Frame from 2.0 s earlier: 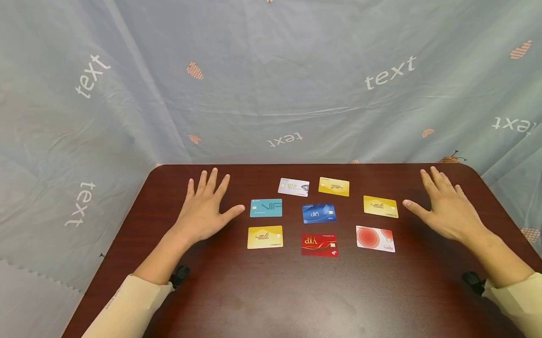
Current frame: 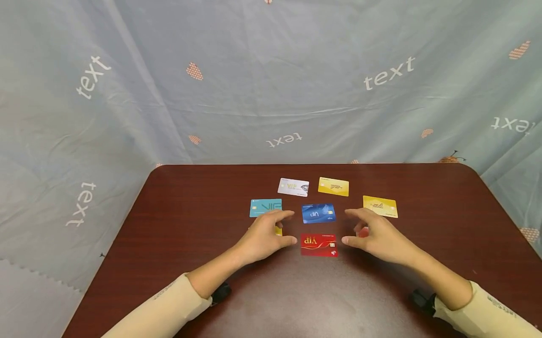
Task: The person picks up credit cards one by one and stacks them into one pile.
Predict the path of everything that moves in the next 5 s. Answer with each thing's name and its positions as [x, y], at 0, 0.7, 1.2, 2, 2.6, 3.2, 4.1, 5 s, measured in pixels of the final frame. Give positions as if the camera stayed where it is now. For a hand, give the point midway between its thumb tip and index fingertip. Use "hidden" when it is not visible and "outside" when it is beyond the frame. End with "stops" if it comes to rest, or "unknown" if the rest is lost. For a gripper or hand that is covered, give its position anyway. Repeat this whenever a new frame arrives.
dark red VIP card: [319, 245] [319, 245] [319, 246] [317, 257] [317, 268] stops
left hand: [284, 225] [294, 241] [293, 245] [290, 258] [289, 269] [290, 270] [292, 217] [294, 209]
right hand: [331, 224] [321, 240] [319, 245] [318, 257] [318, 268] [319, 269] [323, 224] [322, 209]

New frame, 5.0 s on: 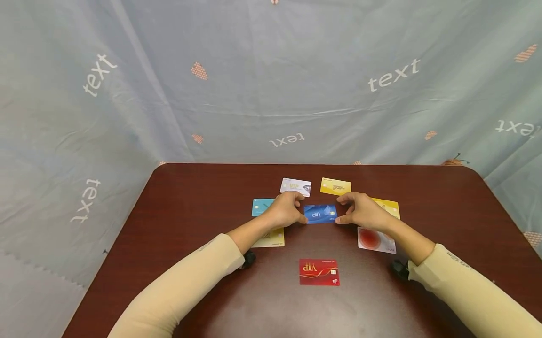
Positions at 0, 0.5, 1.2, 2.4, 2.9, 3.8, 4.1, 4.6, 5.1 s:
dark blue VIP card: [320, 214] [320, 213] [320, 213] [320, 215] [319, 219] [320, 234] [320, 240] [320, 251] [318, 263]
left hand: [296, 209] [295, 211] [297, 213] [294, 210] [294, 214] [293, 228] [293, 232] [293, 245] [292, 257]
right hand: [324, 210] [321, 210] [321, 212] [320, 209] [319, 214] [321, 227] [320, 233] [321, 244] [319, 256]

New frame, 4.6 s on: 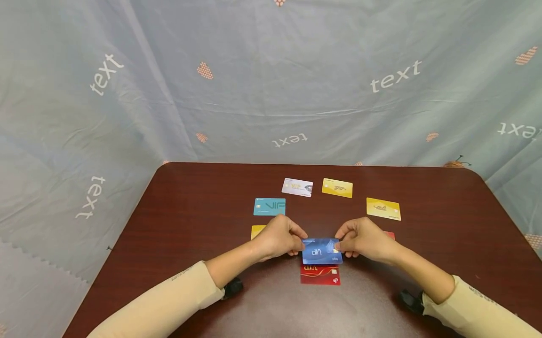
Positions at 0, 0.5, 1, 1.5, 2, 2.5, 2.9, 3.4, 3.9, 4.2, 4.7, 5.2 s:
dark blue VIP card: [322, 251] [320, 262] [320, 268] [321, 270] stops
left hand: [295, 244] [294, 256] [292, 262] [292, 266] [292, 266] [292, 265] [292, 265] [292, 261] [274, 243] [258, 229] [240, 217] [234, 217]
right hand: [323, 244] [321, 255] [321, 261] [322, 263] [322, 266] [322, 266] [322, 266] [321, 259] [318, 238] [313, 231] [296, 221] [281, 227]

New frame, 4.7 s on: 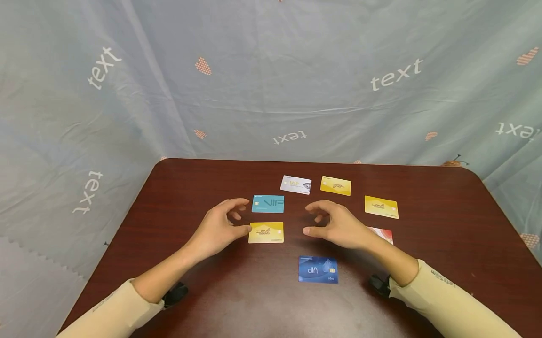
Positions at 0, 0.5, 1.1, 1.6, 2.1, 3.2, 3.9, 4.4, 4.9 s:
left hand: [238, 214] [232, 214] [240, 225] [244, 230] [243, 232] [242, 231] [241, 227] [244, 224] [251, 225]
right hand: [294, 219] [279, 225] [270, 228] [269, 231] [270, 234] [269, 232] [269, 227] [272, 225] [279, 228]

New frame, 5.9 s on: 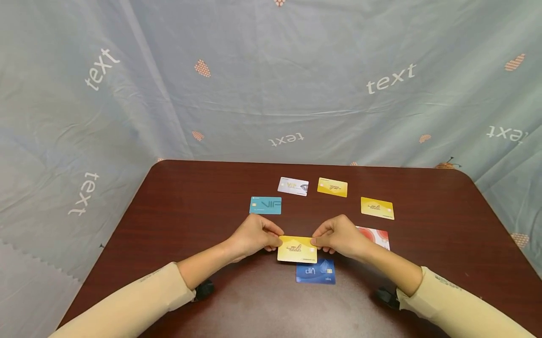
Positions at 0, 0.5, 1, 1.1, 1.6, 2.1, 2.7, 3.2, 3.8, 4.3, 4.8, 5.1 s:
yellow card: [297, 250] [310, 259] [316, 266] stops
left hand: [271, 240] [283, 250] [288, 257] [289, 258] [288, 259] [287, 259] [287, 260] [287, 260] [288, 258] [299, 233] [321, 221] [333, 221]
right hand: [299, 241] [310, 250] [316, 258] [317, 259] [317, 261] [318, 262] [318, 262] [318, 262] [319, 259] [343, 238] [365, 223] [373, 220]

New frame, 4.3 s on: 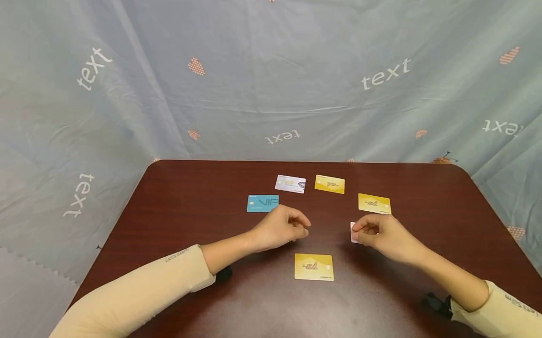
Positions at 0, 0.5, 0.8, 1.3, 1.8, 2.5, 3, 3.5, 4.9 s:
white card with red circle: [360, 233] [360, 233] [360, 233] [360, 233] [371, 233] stops
left hand: [296, 231] [318, 218] [330, 219] [340, 220] [343, 226] [343, 233] [341, 234] [341, 233] [342, 225]
right hand: [340, 235] [362, 220] [370, 216] [372, 228] [372, 231] [370, 235] [369, 236] [370, 237] [369, 231]

